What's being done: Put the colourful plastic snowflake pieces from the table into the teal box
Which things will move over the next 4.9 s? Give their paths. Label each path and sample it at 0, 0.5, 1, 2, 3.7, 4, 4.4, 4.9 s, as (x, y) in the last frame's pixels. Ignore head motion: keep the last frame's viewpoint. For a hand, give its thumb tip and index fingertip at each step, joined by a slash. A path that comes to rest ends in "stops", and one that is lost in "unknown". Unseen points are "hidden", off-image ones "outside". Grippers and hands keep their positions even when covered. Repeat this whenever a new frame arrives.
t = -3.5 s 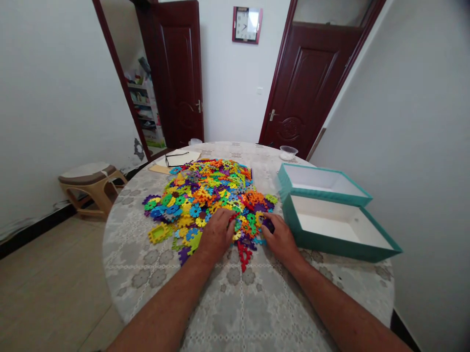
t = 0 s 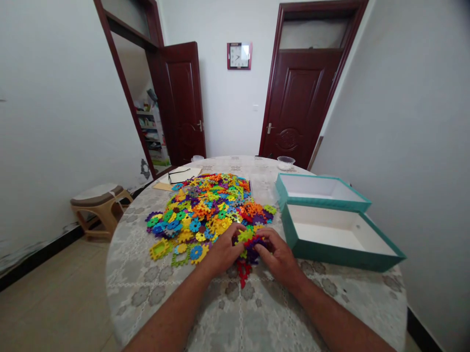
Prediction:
bunch of purple, red and lime gear pieces: (252, 246) (249, 251) (247, 252) (253, 246) (296, 184) (293, 192) hidden hidden
left hand: (244, 243)/(247, 232) (245, 239)/(248, 234) (240, 231)/(245, 236) (240, 236)/(241, 235) (210, 222)/(211, 219) (213, 226)/(215, 224) (230, 249)/(228, 237) (233, 251)/(236, 234)
right hand: (257, 247)/(255, 238) (253, 250)/(251, 243) (249, 253)/(251, 248) (254, 246)/(254, 240) (296, 182)/(299, 176) (293, 186)/(296, 185) (260, 223)/(256, 219) (250, 249)/(246, 242)

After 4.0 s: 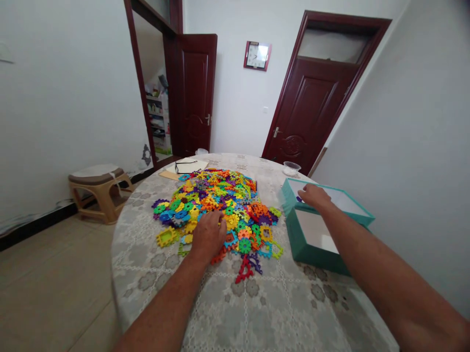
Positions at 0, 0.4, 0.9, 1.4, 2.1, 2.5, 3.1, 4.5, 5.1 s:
bunch of blue and orange ring pieces: hidden hidden hidden hidden (242, 233) (233, 225) (236, 239) (251, 240) (269, 235)
left hand: (222, 221)/(224, 219) (237, 245)/(235, 233) (240, 248)/(244, 232) (243, 246)/(250, 224) (243, 232)/(246, 222) (239, 234)/(239, 219) (237, 246)/(243, 232) (253, 252)/(256, 226) (250, 270)/(250, 252)
right hand: (302, 192)/(304, 191) (271, 223)/(267, 219) (257, 248)/(253, 240) (264, 243)/(260, 243) (258, 242)/(255, 242) (265, 241)/(263, 244) (260, 247)/(259, 247) (257, 240)/(255, 234) (274, 233)/(271, 225)

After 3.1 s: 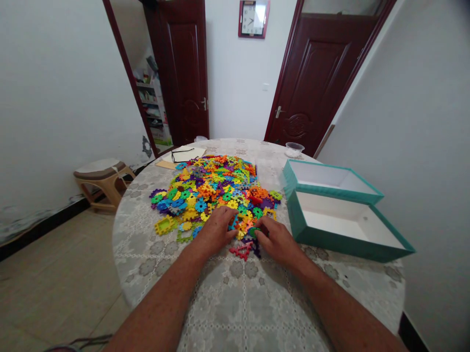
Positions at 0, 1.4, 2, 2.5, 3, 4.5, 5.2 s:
bunch of blue and orange ring pieces: (233, 224) (247, 225) (266, 219) (264, 216) (309, 172) hidden hidden
left hand: (234, 231)/(240, 217) (250, 236)/(252, 211) (247, 253)/(246, 236) (235, 233)/(243, 223) (229, 231)/(237, 217) (232, 223)/(241, 205) (231, 217)/(235, 203)
right hand: (257, 231)/(256, 231) (253, 224)/(252, 219) (271, 217)/(268, 209) (271, 214)/(269, 203) (312, 172)/(314, 161) (267, 217)/(270, 224) (267, 220)/(257, 215)

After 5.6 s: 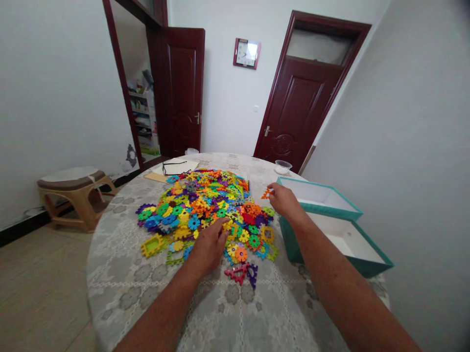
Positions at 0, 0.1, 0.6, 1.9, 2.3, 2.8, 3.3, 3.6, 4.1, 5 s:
bunch of yellow and purple gear pieces: hidden hidden hidden (201, 259) (201, 259) (228, 253) (234, 245) (221, 241) (233, 246) (250, 248)
left hand: (227, 232)/(231, 221) (227, 232)/(231, 221) (234, 236)/(236, 220) (173, 270)/(166, 242) (198, 277)/(192, 249) (225, 266)/(225, 252) (230, 252)/(230, 252) (216, 237)/(214, 246) (227, 245)/(224, 250) (206, 260)/(215, 251)
right hand: (273, 195)/(268, 187) (273, 192)/(268, 182) (248, 229)/(243, 226) (248, 261)/(242, 252) (246, 265)/(241, 252) (247, 259)/(243, 249) (253, 254)/(246, 248) (250, 258)/(246, 245) (253, 242)/(247, 241) (255, 246)/(251, 239)

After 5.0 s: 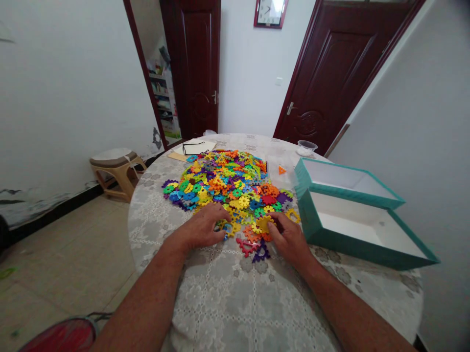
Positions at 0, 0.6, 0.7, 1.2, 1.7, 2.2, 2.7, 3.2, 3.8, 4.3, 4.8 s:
bunch of yellow and purple gear pieces: (264, 225) (260, 227) (258, 231) (262, 225) (272, 223) (323, 171) hidden hidden hidden hidden hidden
red triangle piece: (245, 246) (245, 246) (245, 246) (245, 246) (245, 246) (245, 246) (245, 246) (245, 246) (259, 230) (248, 233) (232, 212)
left hand: (222, 231)/(231, 224) (233, 216)/(235, 217) (240, 220)/(242, 222) (232, 221)/(240, 209) (232, 221)/(238, 216) (224, 204)/(228, 202) (226, 204)/(230, 201) (235, 215)/(243, 207) (245, 230)/(249, 229) (247, 233)/(249, 230) (234, 213)/(236, 207)
right hand: (270, 224)/(266, 217) (267, 228)/(261, 221) (264, 231)/(257, 223) (268, 225)/(265, 216) (279, 220)/(272, 213) (328, 172)/(329, 166) (276, 220)/(271, 217) (260, 248)/(254, 246) (270, 230)/(267, 231) (262, 236)/(262, 243) (269, 262)/(263, 258)

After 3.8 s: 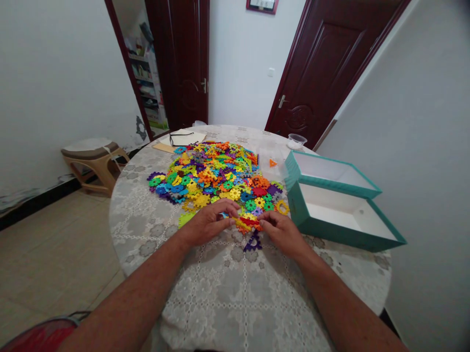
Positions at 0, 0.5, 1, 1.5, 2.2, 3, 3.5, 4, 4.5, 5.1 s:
red triangle piece: (249, 222) (239, 225) (222, 204) (242, 225) (248, 223) (271, 166) stops
purple triangle piece: (253, 242) (253, 242) (254, 247) (255, 223) (258, 218) (268, 160) stops
bunch of blue and yellow snowflake pieces: (215, 224) (215, 224) (215, 224) (215, 224) (215, 224) (215, 224) (220, 225) (226, 212) (229, 210) (273, 197)
lime green gear piece: (186, 220) (186, 220) (186, 220) (186, 220) hidden hidden hidden (212, 231) (210, 231) (212, 217)
left hand: (235, 222)/(239, 221) (237, 225)/(240, 222) (224, 206)/(226, 199) (236, 230)/(243, 219) (220, 215)/(226, 212) (197, 207)/(188, 204) (210, 217)/(206, 211) (220, 237)/(225, 219) (215, 246)/(222, 224) (213, 227)/(225, 212)
right hand: (260, 221)/(257, 223) (252, 227)/(252, 234) (259, 252)/(253, 248) (256, 223)/(252, 225) (258, 223)/(251, 220) (228, 221)/(225, 215) (220, 233)/(219, 230) (228, 222)/(225, 222) (231, 214)/(231, 210) (273, 199)/(269, 197)

